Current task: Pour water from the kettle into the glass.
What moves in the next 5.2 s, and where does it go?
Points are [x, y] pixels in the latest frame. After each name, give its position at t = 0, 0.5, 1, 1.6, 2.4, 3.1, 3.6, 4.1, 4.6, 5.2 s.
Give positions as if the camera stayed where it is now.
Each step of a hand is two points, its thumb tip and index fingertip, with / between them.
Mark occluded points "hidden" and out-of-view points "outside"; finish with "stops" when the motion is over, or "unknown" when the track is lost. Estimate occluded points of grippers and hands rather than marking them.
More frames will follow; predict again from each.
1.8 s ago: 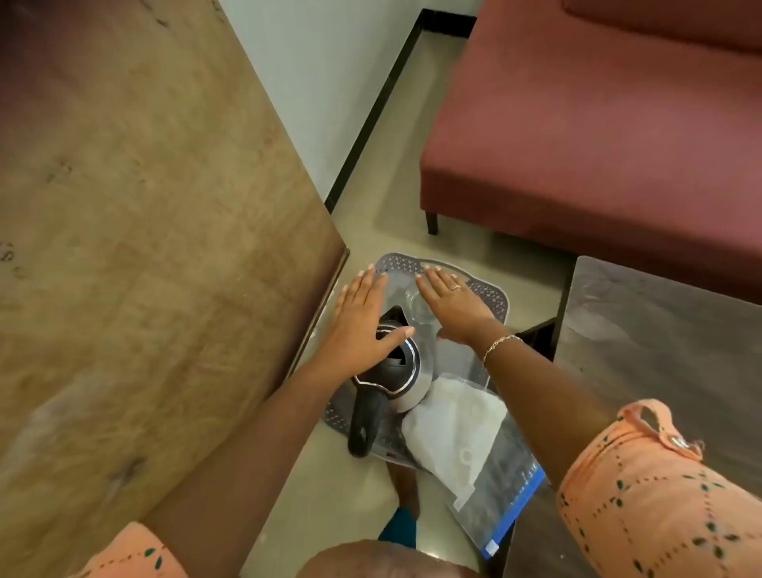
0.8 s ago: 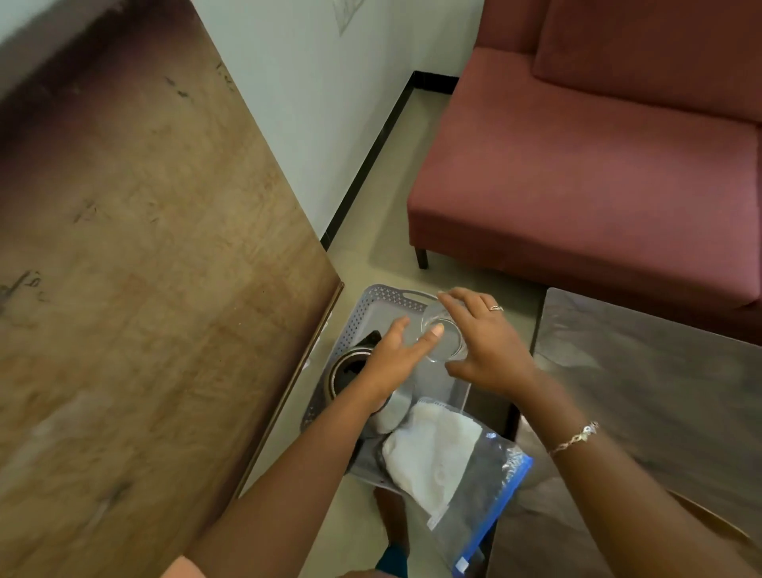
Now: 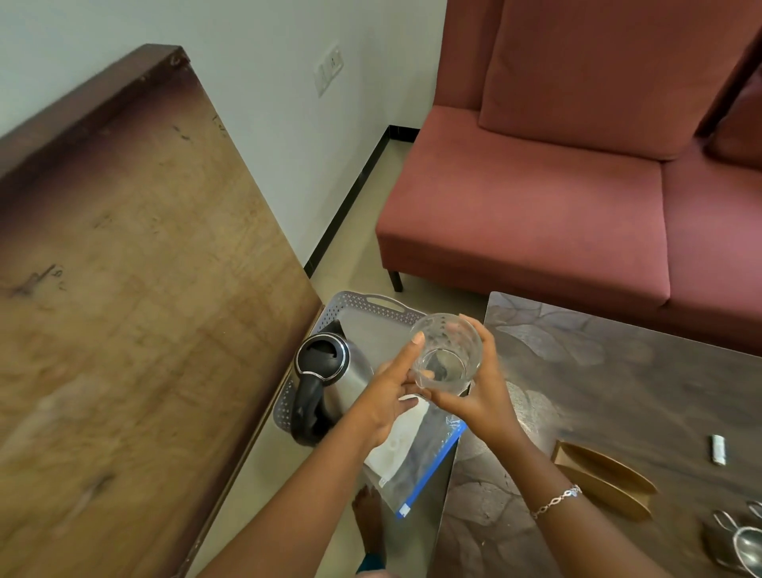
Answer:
clear drinking glass: [444, 354] [444, 366] [433, 368] [468, 376] [601, 440] [639, 471] [641, 489] [648, 503] [656, 513] [656, 513]
steel kettle with black handle: [329, 377] [332, 377] [329, 375] [329, 344] [435, 383] [521, 416] [532, 430] [557, 452] [572, 463] [566, 452]
left hand: [429, 338]/[437, 360] [332, 418]/[289, 403] [305, 430]/[306, 415] [282, 380]/[276, 362] [394, 375]/[402, 338] [548, 413]/[605, 394] [613, 438]/[594, 385] [658, 467]/[660, 430] [690, 486]/[713, 463] [698, 481]/[684, 435]
right hand: [422, 389]/[452, 320] [420, 405]/[457, 330] [413, 405]/[449, 334] [441, 418]/[483, 338] [557, 479]/[612, 390] [586, 500]/[653, 429] [593, 519]/[650, 439] [603, 535]/[653, 453] [603, 544]/[666, 471] [607, 544]/[665, 468]

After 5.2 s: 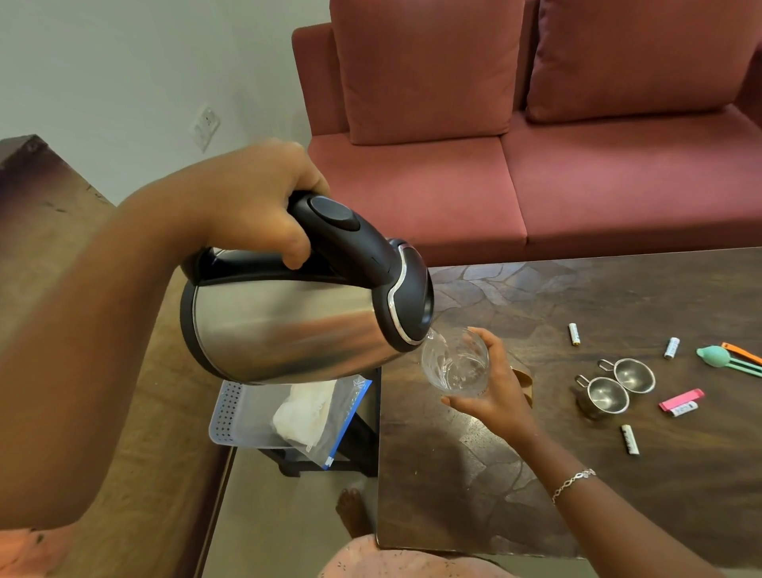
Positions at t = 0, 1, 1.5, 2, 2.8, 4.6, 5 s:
steel kettle with black handle: [307, 306] [299, 294] [295, 289] [292, 291] [294, 294] hidden hidden
left hand: [295, 264]/[307, 252] [289, 250]/[304, 237] [281, 243]/[300, 230] [280, 244]/[298, 233] [284, 245]/[312, 229] unknown

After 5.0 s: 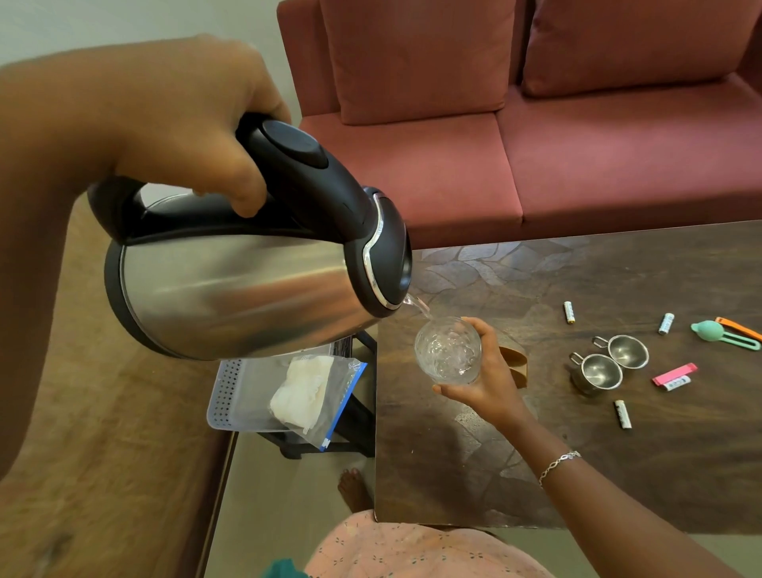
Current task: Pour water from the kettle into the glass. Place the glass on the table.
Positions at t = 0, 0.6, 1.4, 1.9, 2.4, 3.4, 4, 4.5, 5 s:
clear drinking glass: hidden hidden hidden hidden [432, 329] [351, 324] [301, 301] [285, 287] [297, 297]
steel kettle with black handle: hidden hidden hidden hidden [260, 291] [230, 331] [232, 350] [244, 357] [245, 368]

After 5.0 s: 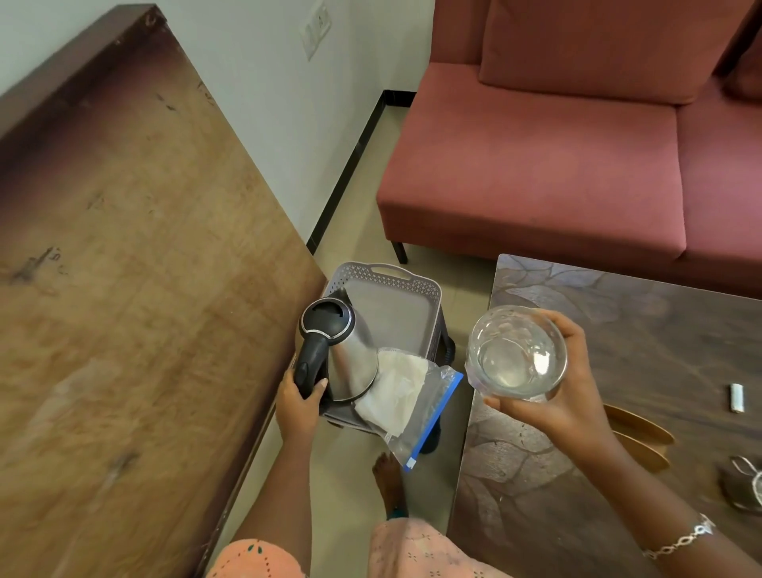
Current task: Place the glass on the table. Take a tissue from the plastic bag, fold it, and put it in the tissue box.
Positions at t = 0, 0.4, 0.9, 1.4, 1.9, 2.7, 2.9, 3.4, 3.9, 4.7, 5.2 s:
clear drinking glass: [516, 354] [536, 372] [603, 396] [691, 417] [736, 394] [610, 297] [601, 299] [594, 309] [604, 313] stops
left hand: [326, 382]/[307, 378] [336, 402]/[297, 406] [584, 386]/[561, 376] [672, 417]/[659, 406] outside/[702, 375] [639, 355]/[601, 324] [627, 358]/[589, 329] [610, 368]/[577, 335] [508, 371]/[496, 347] [374, 388]/[383, 368] [363, 387]/[372, 372]
right hand: [486, 403]/[529, 312] [507, 424]/[548, 329] [584, 451]/[629, 358] [688, 473]/[743, 366] [739, 420]/outside [608, 314]/[624, 270] [601, 317]/[616, 277] [594, 327]/[611, 283] [578, 342]/[593, 298] [454, 421]/[440, 405] [431, 400]/[424, 396]

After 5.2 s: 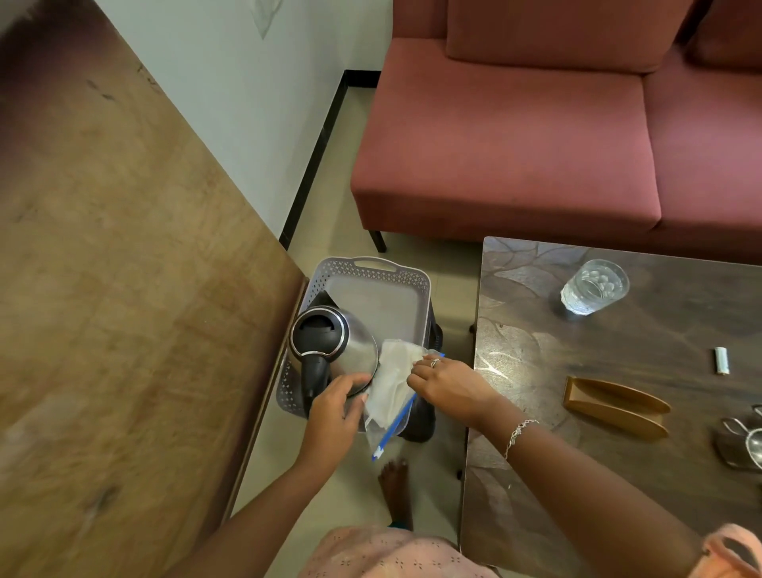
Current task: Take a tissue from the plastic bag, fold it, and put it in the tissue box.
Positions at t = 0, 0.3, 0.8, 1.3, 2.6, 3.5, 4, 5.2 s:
clear plastic bag with blue zipper: [395, 387] [393, 389] [466, 373] [686, 374] outside outside outside outside
left hand: [363, 394]/[370, 377] [366, 402]/[364, 383] [418, 389]/[414, 360] [723, 331]/outside unknown
right hand: [434, 397]/[426, 394] [438, 367]/[430, 371] [529, 320]/[518, 319] outside outside outside outside outside

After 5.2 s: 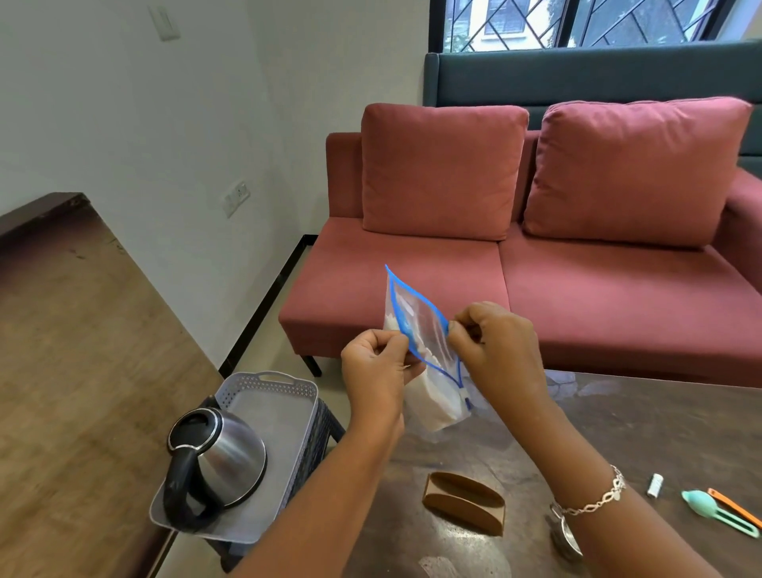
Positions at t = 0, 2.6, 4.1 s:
clear plastic bag with blue zipper: [426, 358] [416, 353] [420, 426]
left hand: [404, 342]/[411, 342] [399, 376]/[443, 314] [402, 416]/[427, 378]
right hand: [456, 322]/[455, 335] [437, 371]/[424, 370] [480, 391]/[479, 381]

